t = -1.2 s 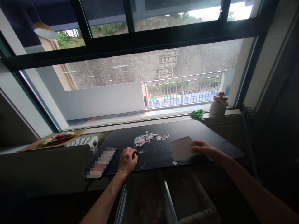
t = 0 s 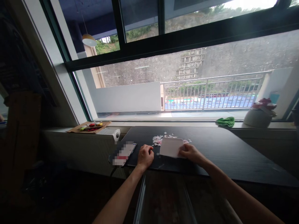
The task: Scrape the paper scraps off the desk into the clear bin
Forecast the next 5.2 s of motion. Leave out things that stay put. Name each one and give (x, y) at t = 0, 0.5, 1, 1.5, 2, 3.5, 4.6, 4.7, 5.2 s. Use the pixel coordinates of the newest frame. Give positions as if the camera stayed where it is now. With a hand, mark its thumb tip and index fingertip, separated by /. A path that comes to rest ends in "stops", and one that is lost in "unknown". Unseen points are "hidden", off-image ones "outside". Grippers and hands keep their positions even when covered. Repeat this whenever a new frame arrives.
white plastic scraper: (171, 147) (172, 153) (174, 154) (173, 156) (174, 156) (172, 156) (189, 140) (191, 139) (187, 141)
right hand: (179, 153)/(179, 151) (179, 157)/(179, 154) (182, 158)/(183, 156) (181, 160)/(181, 158) (183, 161)/(182, 159) (182, 158)/(180, 154) (195, 146)/(195, 145) stops

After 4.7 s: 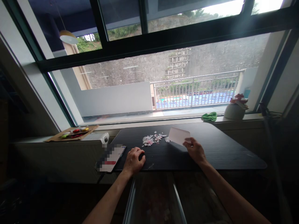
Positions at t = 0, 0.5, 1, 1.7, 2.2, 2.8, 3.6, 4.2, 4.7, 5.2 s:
white plastic scraper: (179, 136) (175, 138) (176, 140) (172, 140) (179, 139) (180, 142) (184, 146) (188, 151) (190, 153) (192, 140)
white paper scrap: hidden hidden hidden hidden (169, 145) (171, 151) (178, 160) (184, 166) hidden hidden
right hand: (184, 142)/(183, 141) (183, 143)/(182, 142) (183, 145)/(183, 144) (180, 145)/(179, 142) (186, 143)/(185, 142) (190, 145)/(188, 144) (192, 147)/(190, 146) (197, 150)/(194, 149) (199, 151)/(195, 151) (200, 144)/(199, 142)

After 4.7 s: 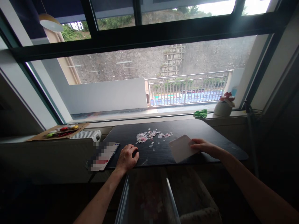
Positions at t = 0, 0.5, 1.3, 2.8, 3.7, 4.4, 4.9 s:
white plastic scraper: (182, 148) (184, 135) (159, 142) (161, 152) (179, 143) (189, 150) (181, 133)
right hand: (191, 146)/(187, 146) (192, 139)/(191, 137) (167, 144)/(166, 142) (169, 154)/(169, 154) (187, 146)/(189, 147) (199, 152)/(197, 150) (188, 139)/(187, 137)

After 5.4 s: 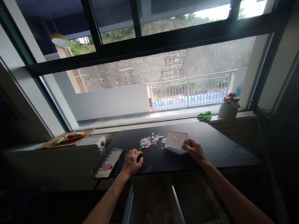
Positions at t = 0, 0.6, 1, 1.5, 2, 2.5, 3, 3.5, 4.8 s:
white plastic scraper: (177, 141) (178, 141) (179, 141) (183, 148) (182, 153) (185, 154) (182, 135) (170, 144) (193, 156)
white paper scrap: (165, 146) (166, 146) (167, 151) (171, 160) (175, 172) hidden hidden hidden hidden
right hand: (184, 144)/(184, 145) (186, 144)/(185, 144) (187, 144)/(186, 144) (192, 146)/(190, 148) (190, 152)/(188, 151) (193, 153)/(191, 153) (187, 142)/(187, 140) (178, 147)/(179, 147) (202, 158)/(202, 157)

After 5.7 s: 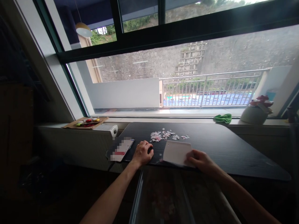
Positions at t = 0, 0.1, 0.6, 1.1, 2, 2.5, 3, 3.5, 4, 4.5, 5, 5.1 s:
white plastic scraper: (177, 153) (178, 152) (176, 155) (173, 149) (166, 150) (167, 154) (186, 141) (184, 141) (184, 140) (188, 138) (198, 132) (199, 131)
right hand: (186, 158)/(186, 157) (187, 157)/(187, 157) (185, 158)/(183, 157) (181, 154)/(180, 152) (174, 155)/(174, 153) (176, 156)/(175, 154) (192, 145)/(191, 145) (192, 145)/(190, 145) (191, 146)/(189, 146) (193, 144)/(193, 144) unknown

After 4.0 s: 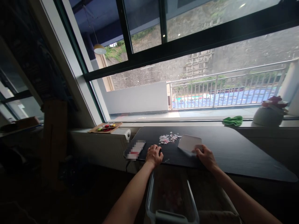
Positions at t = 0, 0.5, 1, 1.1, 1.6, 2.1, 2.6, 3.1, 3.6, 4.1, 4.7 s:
white plastic scraper: (190, 144) (195, 142) (204, 136) (206, 135) (204, 138) (204, 141) (201, 144) (203, 144) (203, 144) (203, 148) (202, 152)
white paper scrap: hidden hidden hidden hidden (190, 147) (190, 147) (188, 151) (189, 151) (192, 156) (195, 160) (196, 168)

